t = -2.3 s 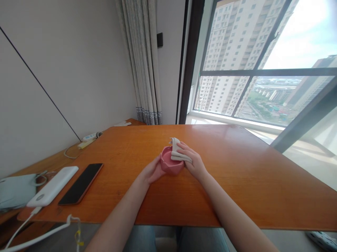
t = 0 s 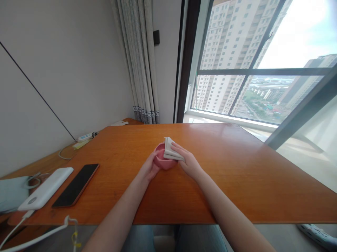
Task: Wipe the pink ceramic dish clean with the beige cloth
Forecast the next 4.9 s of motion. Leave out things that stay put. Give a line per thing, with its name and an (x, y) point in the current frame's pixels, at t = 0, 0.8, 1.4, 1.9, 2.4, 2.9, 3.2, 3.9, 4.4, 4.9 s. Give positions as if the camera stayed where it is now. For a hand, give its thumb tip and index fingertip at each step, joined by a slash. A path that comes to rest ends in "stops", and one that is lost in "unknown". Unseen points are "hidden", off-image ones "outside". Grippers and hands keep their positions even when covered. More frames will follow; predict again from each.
pink ceramic dish: (165, 157) (165, 158) (163, 154) (163, 151) (167, 154) (167, 152) (172, 157) (170, 161) (160, 153) (172, 154)
beige cloth: (172, 150) (172, 150) (169, 148) (187, 147) (179, 146) (181, 149) (177, 143) (174, 143) (172, 149) (181, 142)
left hand: (160, 151)/(164, 146) (157, 149)/(167, 147) (159, 151)/(163, 148) (157, 151)/(160, 145) (161, 152)/(164, 147) (167, 156)/(160, 147) (161, 150)/(170, 150) (163, 153)/(167, 151) (156, 150)/(159, 145) (157, 148)/(169, 146)
right hand: (178, 159)/(170, 148) (177, 159)/(171, 154) (174, 160)/(168, 148) (192, 146)/(189, 141) (178, 150)/(175, 143) (178, 151)/(178, 143) (180, 148)/(176, 143) (177, 149)/(173, 148) (171, 155)/(169, 147) (180, 150)/(179, 143)

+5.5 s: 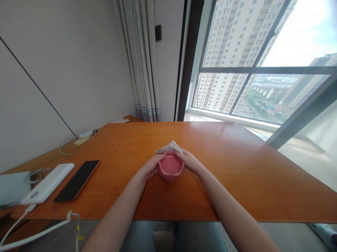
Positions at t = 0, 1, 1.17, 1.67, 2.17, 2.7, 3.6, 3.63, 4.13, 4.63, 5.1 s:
pink ceramic dish: (171, 167) (160, 151) (165, 153) (172, 165) (161, 151) (153, 146) (171, 156) (171, 157) (163, 156) (167, 154) (169, 160)
beige cloth: (170, 148) (172, 149) (177, 149) (173, 147) (172, 146) (167, 154) (181, 154) (180, 155) (173, 161) (172, 166) (174, 174)
left hand: (167, 155)/(171, 154) (154, 146)/(159, 143) (160, 148)/(161, 145) (167, 153)/(172, 154) (156, 146)/(161, 144) (147, 145)/(150, 141) (159, 147)/(165, 149) (159, 148)/(165, 149) (157, 148)/(160, 145) (160, 148)/(162, 145) (162, 151)/(168, 154)
right hand: (174, 152)/(169, 151) (171, 153)/(169, 148) (171, 154)/(175, 146) (177, 150)/(172, 149) (170, 154)/(170, 143) (171, 153)/(166, 147) (176, 149)/(172, 148) (175, 149)/(172, 149) (173, 150)/(168, 151) (178, 149)/(174, 150) (175, 149)/(172, 152)

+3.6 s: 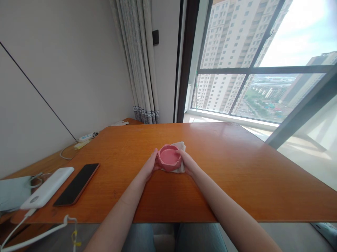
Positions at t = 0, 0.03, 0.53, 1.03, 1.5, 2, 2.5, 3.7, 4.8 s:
pink ceramic dish: (170, 158) (170, 159) (163, 158) (166, 156) (169, 162) (166, 154) (167, 156) (158, 145) (192, 148)
beige cloth: (180, 155) (179, 156) (172, 162) (171, 168) (173, 176) (172, 167) (174, 169) (169, 167) (171, 171)
left hand: (158, 149)/(164, 151) (158, 150)/(164, 151) (156, 150)/(159, 147) (158, 150)/(161, 147) (161, 153)/(168, 155) (162, 153)/(159, 148) (158, 150)/(165, 150) (153, 148)/(154, 146) (167, 159)/(168, 159)
right hand: (175, 151)/(171, 150) (174, 151)/(171, 151) (172, 152)/(167, 153) (177, 151)/(173, 152) (174, 151)/(171, 154) (174, 152)/(171, 153) (174, 151)/(172, 155) (172, 162)/(170, 158) (202, 145)/(197, 149)

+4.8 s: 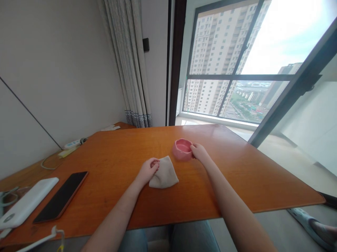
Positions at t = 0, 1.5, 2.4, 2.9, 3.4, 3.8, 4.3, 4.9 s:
pink ceramic dish: (183, 150) (201, 150) stops
beige cloth: (164, 174) (163, 174) (168, 171) (197, 175) (166, 177) (162, 168) (161, 167) (162, 165)
left hand: (159, 162)/(160, 162) (155, 165)/(156, 163) (162, 169)/(160, 158) (163, 170)/(165, 167) (163, 164)/(169, 169) (156, 160)/(159, 166) (156, 161)/(160, 163) (159, 165)/(163, 162)
right hand: (192, 147)/(188, 151) (208, 148)/(208, 150) (172, 158)/(173, 155) (201, 162)/(199, 156) (168, 160)/(165, 154) (152, 184)/(153, 171) (159, 170)/(158, 172) (159, 175)/(158, 172)

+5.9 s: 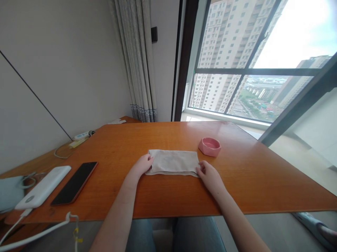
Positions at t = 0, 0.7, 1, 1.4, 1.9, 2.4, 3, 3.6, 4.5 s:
beige cloth: (173, 162) (173, 165) (171, 164) (172, 164) (175, 168) (178, 167) (178, 168) (181, 167) (224, 172)
left hand: (154, 158)/(150, 163) (148, 164)/(148, 163) (152, 162)/(148, 158) (154, 152)/(150, 149) (169, 160)/(173, 150) (173, 171)/(176, 160) (172, 173)/(174, 161) (173, 177)/(173, 162) (170, 174)/(173, 164)
right hand: (198, 168)/(198, 166) (203, 173)/(200, 171) (189, 169)/(189, 161) (162, 183)/(165, 167) unknown

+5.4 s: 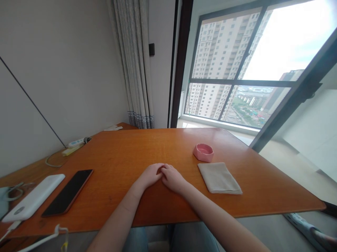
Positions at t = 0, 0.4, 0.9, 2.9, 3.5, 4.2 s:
pink ceramic dish: (204, 153) (204, 153) (202, 152) (107, 166) stops
beige cloth: (220, 178) (220, 178) (220, 178) (220, 178) (179, 175) (98, 196)
left hand: (164, 174)/(168, 168) (164, 175)/(167, 169) (164, 176)/(167, 170) (167, 180)/(169, 169) (166, 176)/(175, 179) (82, 196)/(80, 186)
right hand: (164, 177)/(159, 175) (173, 170)/(169, 168) (201, 155)/(205, 158) (168, 176)/(167, 168) (180, 186)/(173, 185) (165, 221)/(156, 215)

